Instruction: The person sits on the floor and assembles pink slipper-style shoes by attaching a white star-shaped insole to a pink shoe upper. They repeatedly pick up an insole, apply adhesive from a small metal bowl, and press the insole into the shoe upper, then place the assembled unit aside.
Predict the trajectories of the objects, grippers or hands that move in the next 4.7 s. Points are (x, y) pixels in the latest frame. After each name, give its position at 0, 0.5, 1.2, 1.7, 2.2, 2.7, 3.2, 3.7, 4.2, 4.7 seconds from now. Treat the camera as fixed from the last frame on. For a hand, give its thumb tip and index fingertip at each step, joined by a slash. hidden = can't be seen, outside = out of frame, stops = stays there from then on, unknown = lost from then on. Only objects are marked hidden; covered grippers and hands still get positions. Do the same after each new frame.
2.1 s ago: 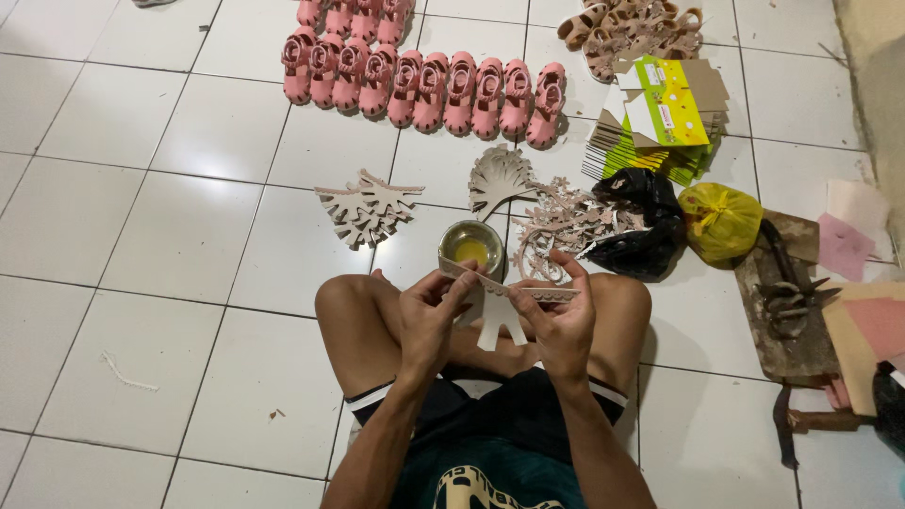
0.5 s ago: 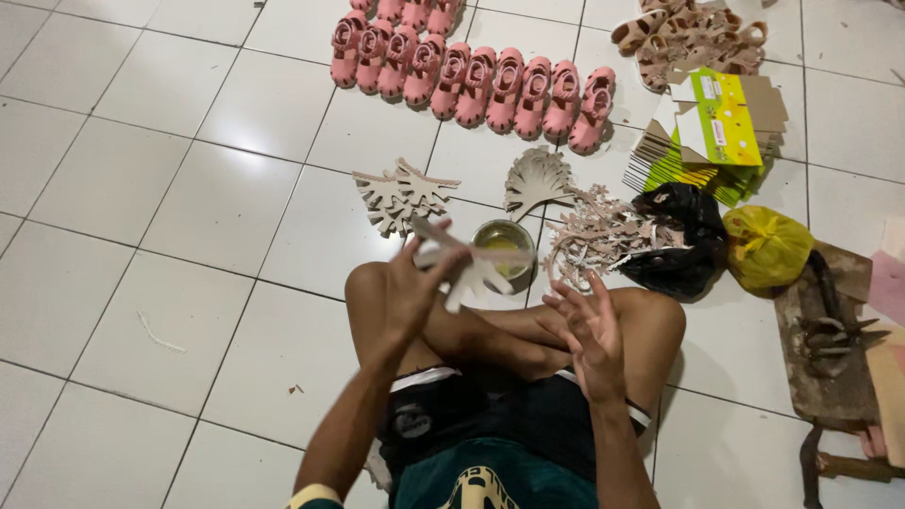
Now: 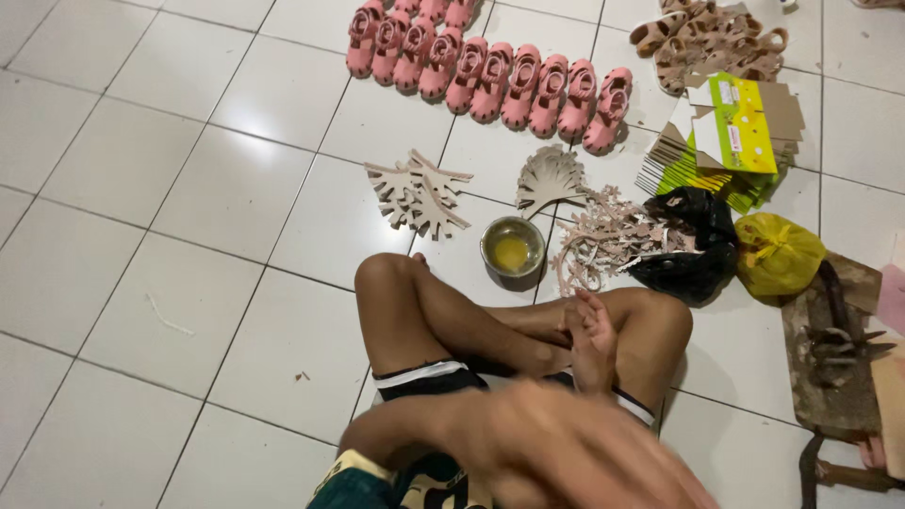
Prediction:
white star-shaped cutout: hidden hidden (548, 183) (548, 181) (444, 300) (429, 300) (447, 299) (487, 299) (500, 312) (497, 315)
right hand: (570, 307)/(579, 290) (568, 313)/(574, 293) (569, 277)/(573, 262) (565, 265)/(568, 249) (518, 273)/(546, 242) (495, 271)/(508, 252) (508, 298)/(522, 270) (584, 307)/(542, 261) (590, 318)/(544, 263) (570, 335)/(537, 276)

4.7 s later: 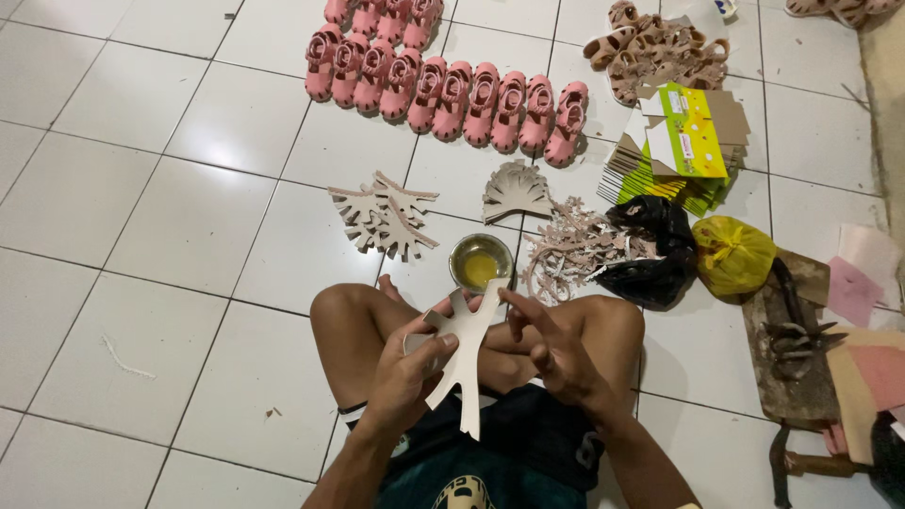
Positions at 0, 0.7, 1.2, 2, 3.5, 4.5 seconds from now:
white star-shaped cutout: (467, 336) (463, 328) (459, 305) (465, 291) (464, 272) (442, 279)
left hand: (452, 335)/(463, 301) (452, 330)/(466, 291) (450, 313)/(452, 283) (456, 324)/(465, 324) (452, 309)/(459, 311) (441, 306)/(433, 289)
right hand: (537, 354)/(503, 295) (512, 370)/(489, 314) (504, 369)/(488, 332) (490, 337)/(484, 303) (490, 344)/(475, 318) (544, 305)/(563, 276)

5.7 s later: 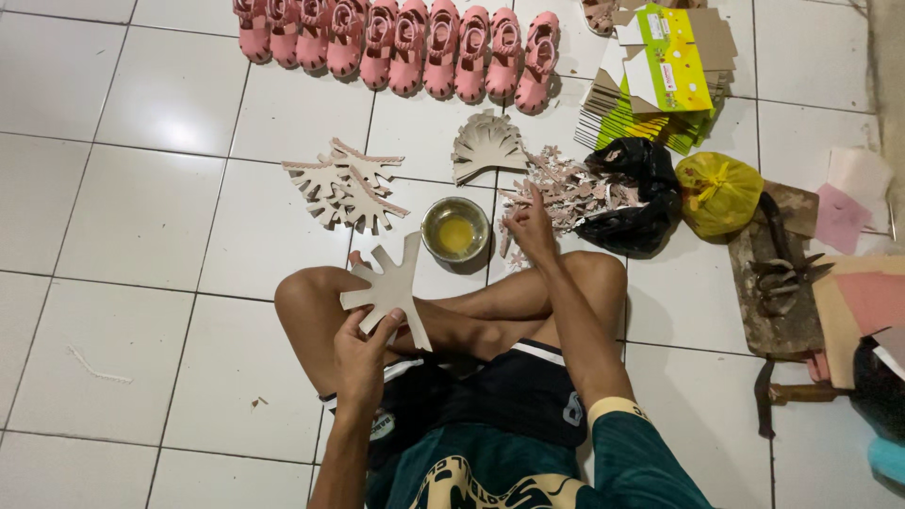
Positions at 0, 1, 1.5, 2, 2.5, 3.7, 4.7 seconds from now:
white star-shaped cutout: (392, 288) (408, 295) (416, 296) (425, 285) (426, 289) (444, 293) (424, 298)
left hand: (396, 310)/(393, 298) (411, 318)/(407, 304) (419, 319)/(414, 306) (426, 307)/(423, 296) (427, 308)/(425, 299) (439, 306)/(435, 293) (424, 310)/(421, 303)
right hand: (499, 217)/(532, 173) (527, 220)/(566, 183) (556, 207)/(583, 175) (535, 212)/(547, 178) (543, 220)/(559, 185) (548, 225)/(598, 178) (540, 195)/(550, 156)

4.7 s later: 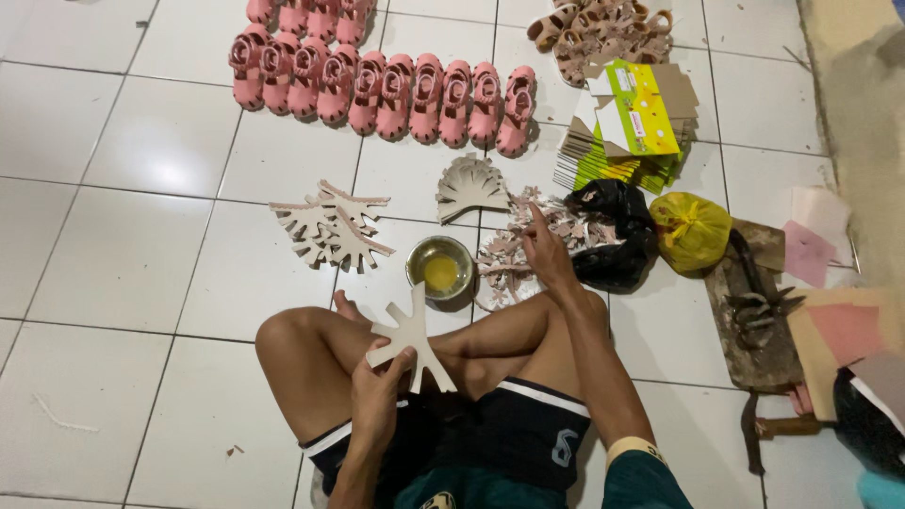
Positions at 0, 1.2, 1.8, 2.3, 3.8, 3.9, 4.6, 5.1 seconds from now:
white star-shaped cutout: (409, 336) (419, 352) (429, 336) (453, 323) (464, 339) stops
thin pink trim strip: hidden hidden (524, 266) (522, 286) (468, 316) (470, 315) (461, 325) (460, 324)
left hand: (409, 348)/(406, 341) (411, 361)/(413, 349) (419, 341)/(417, 331) (445, 312)/(443, 292) (445, 307)/(449, 301) (442, 305)/(449, 300) (448, 310)/(447, 308) (446, 311)/(442, 296)
right hand: (523, 233)/(531, 196) (506, 265)/(512, 222) (518, 259)/(551, 226) (535, 285)/(562, 247) (481, 334)/(502, 285) (483, 331)/(504, 282) (471, 348)/(492, 296) (472, 343)/(492, 297)

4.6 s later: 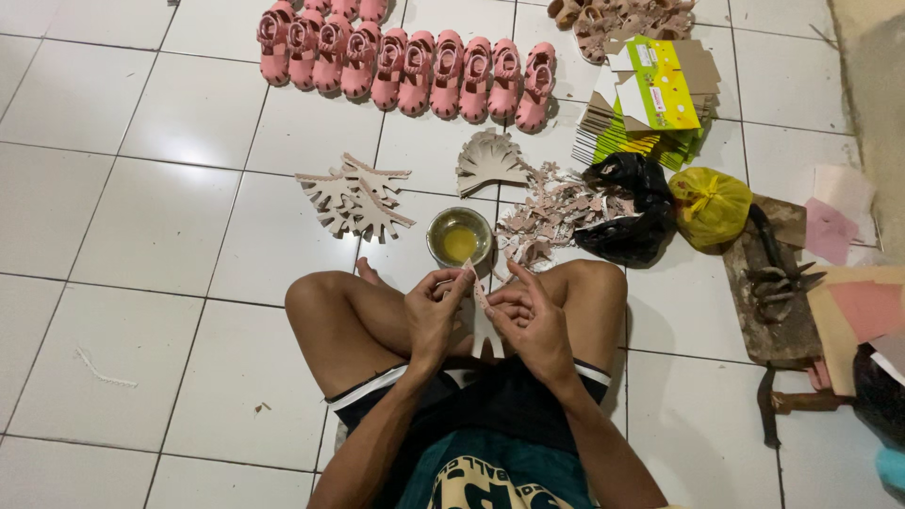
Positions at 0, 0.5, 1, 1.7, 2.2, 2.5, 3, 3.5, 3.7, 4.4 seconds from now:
white star-shaped cutout: (479, 308) (479, 308) (475, 295) (475, 286) (471, 276) (472, 273) (472, 279) stops
thin pink trim strip: (479, 290) (479, 288) (478, 277) (481, 277) (473, 262) (472, 257) (472, 262) stops
left hand: (467, 275)/(466, 274) (466, 275)/(461, 262) (464, 259)/(458, 245) (459, 261)/(458, 246) (457, 261)/(454, 254) (461, 263)/(449, 250) (457, 263)/(452, 257) stops
right hand: (489, 312)/(510, 262) (490, 307)/(511, 262) (487, 297)/(511, 250) (487, 287)/(513, 239) (489, 276)/(519, 233) (505, 272)/(537, 234) (517, 268)/(555, 228) (520, 262)/(560, 226) (520, 261)/(572, 225) (509, 273)/(541, 228)

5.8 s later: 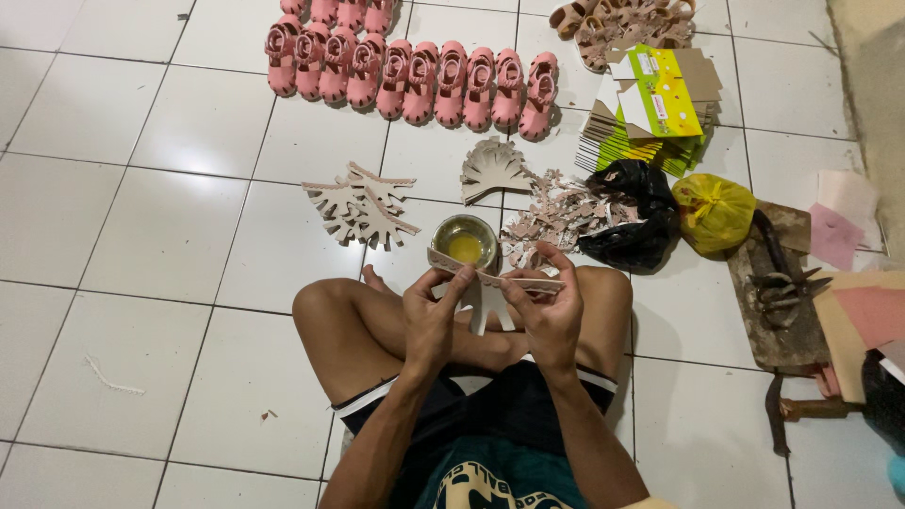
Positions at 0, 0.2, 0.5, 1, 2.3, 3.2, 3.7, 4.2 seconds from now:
white star-shaped cutout: (489, 294) (489, 295) (489, 295) (491, 297) (411, 258) (378, 217) stops
thin pink trim strip: (492, 280) (493, 280) (495, 279) (497, 282) (415, 244) (384, 208) stops
left hand: (467, 273)/(474, 267) (462, 270)/(470, 262) (456, 266)/(461, 254) (438, 257)/(448, 241) (397, 249)/(369, 223) (412, 239)/(409, 235) (467, 186)/(465, 172) (473, 183)/(464, 182)
right hand: (506, 283)/(539, 246) (509, 283)/(541, 247) (509, 283)/(541, 248) (513, 284)/(543, 247) (511, 286)/(522, 262) (522, 271)/(537, 249) (515, 267)/(525, 249) (511, 261)/(520, 246)

